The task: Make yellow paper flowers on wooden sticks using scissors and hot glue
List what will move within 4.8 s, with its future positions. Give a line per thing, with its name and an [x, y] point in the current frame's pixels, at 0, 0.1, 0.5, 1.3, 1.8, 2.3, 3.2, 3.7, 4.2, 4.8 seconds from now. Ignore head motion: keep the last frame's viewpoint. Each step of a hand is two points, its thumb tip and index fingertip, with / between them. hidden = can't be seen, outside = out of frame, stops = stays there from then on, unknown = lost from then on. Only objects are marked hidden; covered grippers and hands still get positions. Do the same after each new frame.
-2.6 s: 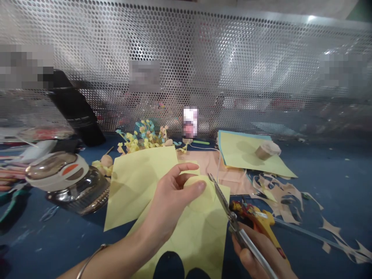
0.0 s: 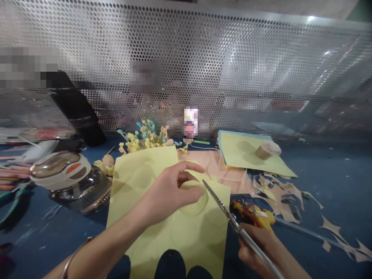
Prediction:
yellow paper circle: [192, 191] [186, 184] [156, 154] [179, 187] [163, 184] [158, 183] [149, 184] [165, 181] [184, 179] [178, 188]
yellow paper sheet with scalloped cut edge: [183, 223] [183, 223] [183, 223] [181, 237] [176, 241] stops
large rectangular yellow paper sheet: [141, 180] [141, 180] [141, 180] [141, 180] [134, 174] [130, 184] [131, 193] stops
left hand: [203, 189]/[205, 174] [195, 178]/[195, 163] [162, 143]/[160, 130] [173, 195]/[183, 183] [166, 178]/[172, 169] [162, 179]/[166, 171] [155, 174]/[156, 169] [167, 178]/[166, 168] [184, 176]/[181, 167] [180, 187]/[181, 176]

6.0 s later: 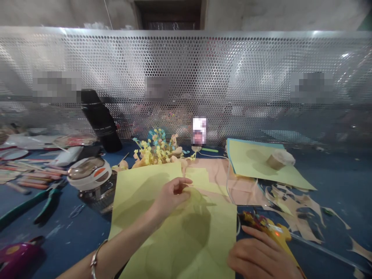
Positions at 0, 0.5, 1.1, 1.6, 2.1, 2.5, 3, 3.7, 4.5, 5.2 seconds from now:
yellow paper circle: [190, 195] [189, 193] [180, 190] [175, 188] [178, 190] [166, 184] [172, 188] [207, 205] [217, 212] [214, 214]
yellow paper sheet with scalloped cut edge: [187, 245] [187, 245] [187, 245] [191, 222] [201, 199] [228, 174] [232, 172] [239, 170] stops
large rectangular yellow paper sheet: [144, 195] [144, 195] [144, 195] [144, 195] [144, 195] [144, 195] [144, 195] [144, 195] [152, 192] [156, 186]
left hand: [190, 195]/[191, 184] [189, 188]/[188, 180] [174, 183]/[174, 176] [171, 181]/[170, 172] [174, 184]/[173, 176] [163, 177]/[162, 170] [170, 186]/[168, 176] [196, 201]/[197, 188] [164, 220]/[169, 206] [149, 197]/[149, 195]
right hand: [242, 267]/[231, 266] [242, 272]/[231, 268] [237, 260]/[226, 242] [228, 215]/[225, 211] [236, 198]/[236, 193] [261, 176]/[259, 169] unknown

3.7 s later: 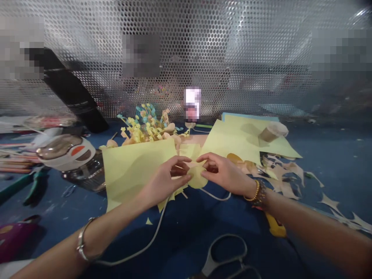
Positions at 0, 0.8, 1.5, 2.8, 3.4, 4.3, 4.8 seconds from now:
yellow paper circle: [197, 175] [209, 181] [206, 184] stops
large rectangular yellow paper sheet: [141, 169] [143, 169] [147, 163] [169, 155] [172, 139] [113, 127] [120, 117]
small yellow paper piece with rounded corner: hidden hidden [176, 182] [176, 182] [176, 182] [172, 174] [188, 167]
left hand: [189, 174]/[189, 162] [158, 193]/[163, 181] [139, 173]/[139, 171] [172, 172]/[175, 169] [167, 175]/[173, 158] [118, 128]/[70, 100] [122, 127]/[68, 88]
right hand: [201, 173]/[197, 163] [215, 178]/[207, 172] [212, 176]/[203, 171] [197, 141]/[194, 149] [207, 141]/[203, 125] [181, 174]/[177, 159] [204, 169]/[198, 170]

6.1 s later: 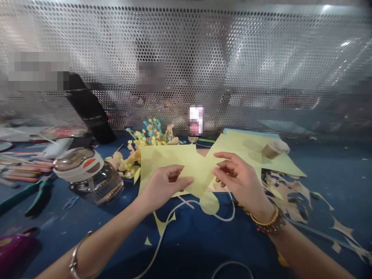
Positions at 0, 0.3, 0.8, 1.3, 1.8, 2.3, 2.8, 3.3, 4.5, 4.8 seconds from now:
large rectangular yellow paper sheet: [167, 164] [167, 164] [167, 164] [167, 164] [167, 164] [167, 164] [167, 164] [167, 164] [174, 172] [173, 166]
small yellow paper piece with rounded corner: [199, 173] [194, 159] [196, 159] [201, 156] [199, 160] [198, 160] [198, 161] [198, 161] [158, 155] [154, 165]
left hand: [193, 178]/[191, 173] [192, 160]/[192, 161] [197, 166]/[196, 163] [205, 176]/[200, 163] [203, 179]/[201, 173] [202, 179]/[200, 179] [204, 181]/[202, 177] [202, 181]/[201, 179] [161, 171]/[160, 172] [157, 180]/[156, 179]
right hand: [214, 167]/[214, 156] [212, 170]/[213, 148] [205, 181]/[203, 182] [206, 178]/[206, 177] [205, 181]/[202, 181] [206, 181]/[203, 179] [205, 183]/[205, 181] [206, 183]/[202, 183] [199, 193]/[196, 190] [186, 184]/[186, 186]

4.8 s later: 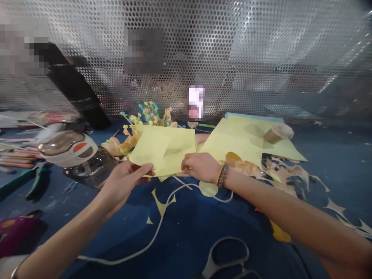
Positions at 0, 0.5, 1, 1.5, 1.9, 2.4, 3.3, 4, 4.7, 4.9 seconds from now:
yellow paper sheet with scalloped cut edge: [234, 141] [241, 136] stops
large rectangular yellow paper sheet: [171, 151] [161, 152] stops
small yellow paper piece with rounded corner: [150, 149] [162, 149] [193, 145] [193, 151] stops
left hand: [155, 165]/[154, 164] [165, 162]/[164, 165] [202, 163]/[200, 170] [200, 167]/[202, 168] [202, 168]/[202, 164] [201, 171]/[201, 169] [200, 169]/[202, 169] [200, 168]/[201, 171] [199, 167]/[197, 162] [200, 169]/[197, 163]
right hand: [185, 169]/[185, 171] [229, 156]/[225, 158] [201, 167]/[199, 161] [201, 169]/[200, 169] [202, 167]/[201, 166] [202, 170]/[199, 170] [203, 169]/[202, 170] [204, 169]/[200, 171] [203, 167]/[204, 166] [202, 168]/[207, 167]

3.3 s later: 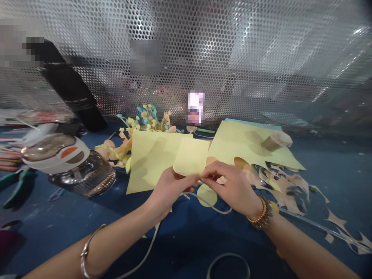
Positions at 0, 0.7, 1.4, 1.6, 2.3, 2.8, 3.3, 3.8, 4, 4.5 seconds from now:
left hand: [200, 178]/[202, 178] [199, 177]/[201, 180] [199, 176]/[197, 170] [200, 178]/[196, 171] [201, 178]/[196, 173] [200, 177]/[195, 170] [199, 176]/[197, 171] [199, 177]/[196, 174] [200, 178]/[197, 173] [198, 177]/[196, 175]
right hand: [203, 178]/[202, 180] [205, 178]/[200, 181] [204, 176]/[204, 176] [202, 177]/[207, 176] [202, 178]/[213, 175] [201, 176]/[214, 172] stops

